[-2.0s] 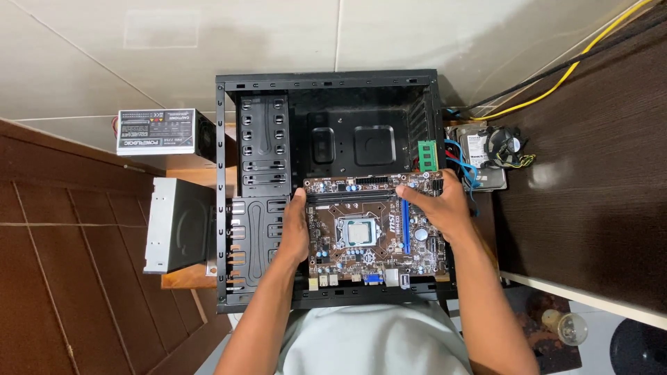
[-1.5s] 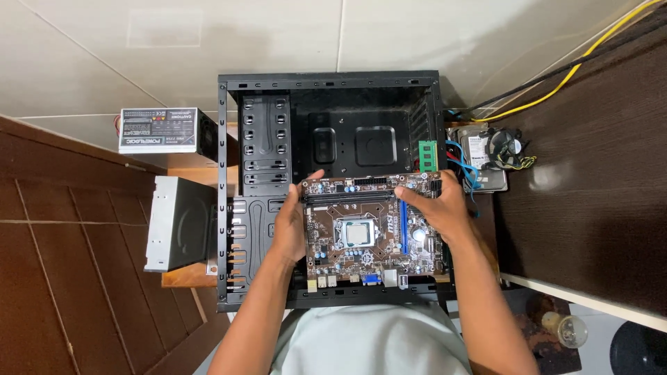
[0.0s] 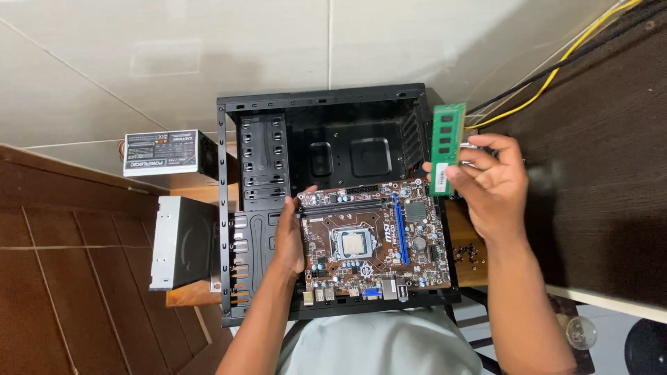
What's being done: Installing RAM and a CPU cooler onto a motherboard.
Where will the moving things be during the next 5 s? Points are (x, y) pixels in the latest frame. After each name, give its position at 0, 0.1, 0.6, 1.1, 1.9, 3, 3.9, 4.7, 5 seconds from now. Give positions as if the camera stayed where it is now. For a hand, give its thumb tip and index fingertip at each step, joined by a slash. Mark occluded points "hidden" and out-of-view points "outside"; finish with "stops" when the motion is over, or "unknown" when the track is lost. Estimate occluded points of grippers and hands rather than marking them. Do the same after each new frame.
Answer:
green RAM stick: (446, 149) (442, 154) (417, 181) (411, 184) (412, 186) (341, 204) stops
right hand: (444, 168)/(471, 137) (440, 173)/(463, 143) (419, 190)/(419, 174) (419, 201)/(414, 181) (413, 178)/(408, 187) (350, 204)/(347, 206) (343, 207)/(340, 207) (346, 213)/(342, 206) (391, 164)/(403, 158)

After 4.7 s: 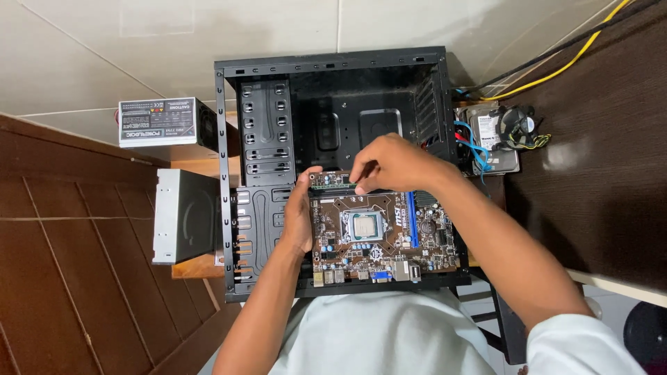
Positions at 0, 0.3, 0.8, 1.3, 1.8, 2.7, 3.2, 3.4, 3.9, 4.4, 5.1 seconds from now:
left hand: (308, 169)/(327, 157) (307, 169)/(324, 156) (302, 166)/(330, 162) (320, 171)/(321, 161) (322, 172)/(322, 162) (328, 175)/(328, 168) (328, 177)/(330, 173) (333, 178)/(333, 173) (325, 177)/(338, 161) (333, 183)/(330, 166) (324, 183)/(336, 160)
right hand: (357, 191)/(353, 184) (408, 139)/(421, 133) (406, 169)/(410, 166) (392, 162)/(411, 165) (390, 167)/(413, 170) (383, 168)/(404, 166) (385, 170)/(406, 168) (384, 171)/(406, 169) (402, 160)/(409, 163) (388, 180)/(411, 167) (396, 175)/(408, 161)

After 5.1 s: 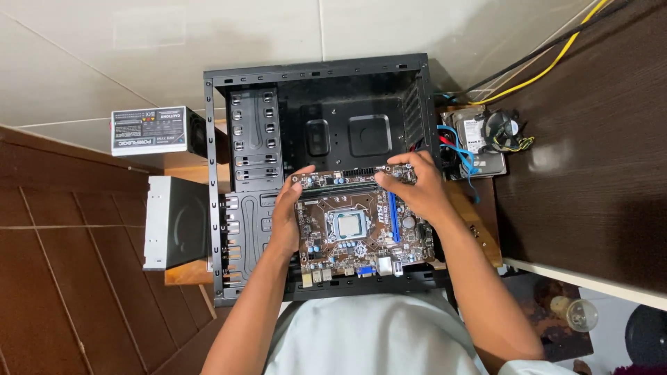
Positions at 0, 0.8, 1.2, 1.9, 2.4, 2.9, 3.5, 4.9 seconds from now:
brown MSI motherboard: (365, 223) (365, 221) (365, 219) (366, 220) (367, 221) (365, 219) (361, 202) (362, 208)
green RAM stick: (341, 186) (342, 180) (343, 179) (343, 180) (343, 180) (341, 178) (327, 167) (332, 172)
left hand: (304, 186)/(319, 164) (277, 179)/(286, 174) (294, 185)/(293, 163) (290, 186)/(295, 162) (289, 187)/(295, 163) (328, 209)/(317, 192) (322, 204)/(306, 186) (313, 208)/(298, 194)
right hand: (378, 177)/(391, 165) (398, 178)/(394, 163) (399, 172)/(393, 162) (393, 175)/(393, 163) (388, 185)/(395, 167) (389, 183)/(395, 164) (475, 164)/(481, 157) (465, 224)/(474, 214)

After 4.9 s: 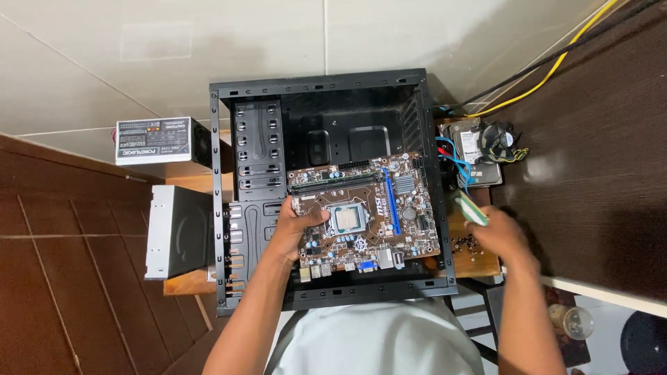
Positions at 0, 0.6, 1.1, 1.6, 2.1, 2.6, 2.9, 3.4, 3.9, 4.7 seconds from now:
green RAM stick: (472, 210) (453, 150) (442, 153) (442, 157) (421, 160) (399, 157) (412, 156) (439, 158) (451, 139) (370, 167)
left hand: (316, 216)/(301, 202) (318, 219)/(305, 203) (332, 219)/(318, 201) (330, 217)/(315, 200) (330, 216)/(317, 201) (328, 217)/(315, 199) (331, 218)/(318, 198) (332, 219)/(320, 199) (331, 219)/(319, 199) (327, 216)/(316, 197)
right hand: (464, 232)/(473, 222) (453, 162)/(460, 152) (449, 166)/(453, 157) (456, 170)/(453, 161) (428, 179)/(433, 163) (406, 177)/(410, 159) (418, 166)/(412, 152) (422, 163)/(460, 142) (438, 155)/(462, 161) (379, 164)/(371, 162)

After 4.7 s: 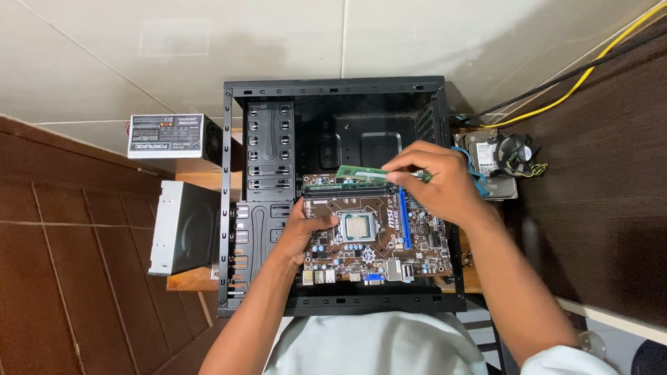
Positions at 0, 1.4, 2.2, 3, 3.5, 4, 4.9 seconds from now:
green RAM stick: (384, 175) (347, 189) (346, 190) (348, 188) (345, 189) (353, 193) (353, 197)
left hand: (335, 222)/(325, 201) (339, 221)/(326, 201) (338, 223)/(324, 202) (329, 220)/(319, 200) (335, 222)/(323, 200) (332, 202)/(319, 180) (325, 197)/(326, 185)
right hand: (392, 172)/(385, 169) (351, 185)/(345, 188) (351, 183)/(345, 184) (401, 153)/(414, 136) (397, 184)/(432, 156) (395, 188)/(443, 163) (393, 188)/(448, 173)

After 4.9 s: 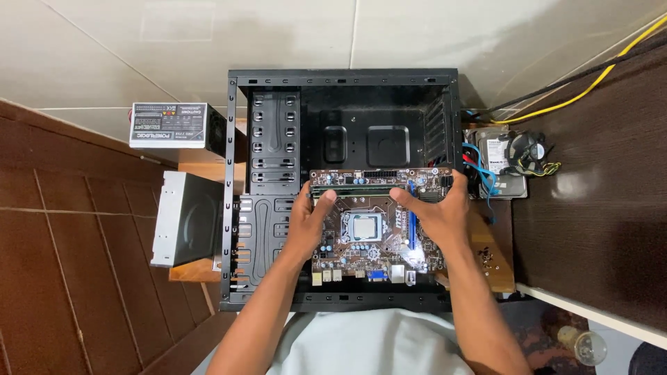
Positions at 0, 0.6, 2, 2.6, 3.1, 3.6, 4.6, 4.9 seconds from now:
left hand: (330, 192)/(331, 179) (326, 199)/(326, 189) (318, 203)/(321, 185) (333, 206)/(323, 184) (328, 202)/(327, 183) (299, 196)/(314, 183) (310, 184)/(333, 164) (303, 186)/(326, 169)
right hand: (400, 186)/(458, 171) (399, 196)/(455, 169) (401, 203)/(455, 174) (395, 203)/(458, 173) (401, 203)/(455, 176) (414, 189)/(451, 172) (416, 189)/(453, 168) (405, 194)/(450, 167)

